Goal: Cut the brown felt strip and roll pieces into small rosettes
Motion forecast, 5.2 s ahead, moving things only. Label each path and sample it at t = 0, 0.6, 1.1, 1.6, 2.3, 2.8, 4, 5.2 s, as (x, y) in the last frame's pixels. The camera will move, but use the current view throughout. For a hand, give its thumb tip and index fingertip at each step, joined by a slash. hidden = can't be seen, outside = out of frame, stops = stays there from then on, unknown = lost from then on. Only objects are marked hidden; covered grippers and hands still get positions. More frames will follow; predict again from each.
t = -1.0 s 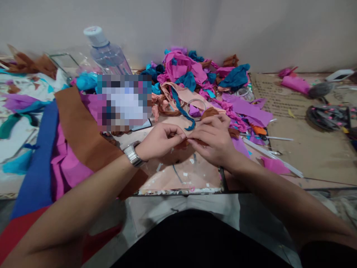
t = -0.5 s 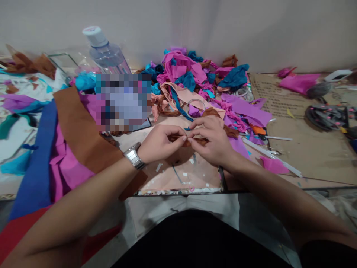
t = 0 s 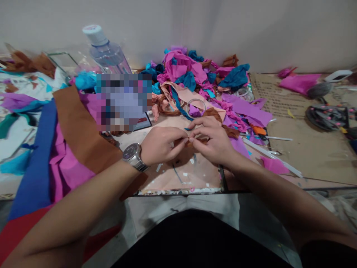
left hand: (186, 141)/(188, 141) (185, 139)/(190, 141) (181, 132)/(176, 132) (186, 135)/(186, 140) (188, 138)/(188, 140) (187, 136)/(187, 137) (190, 136)/(188, 141) (189, 139)/(186, 145)

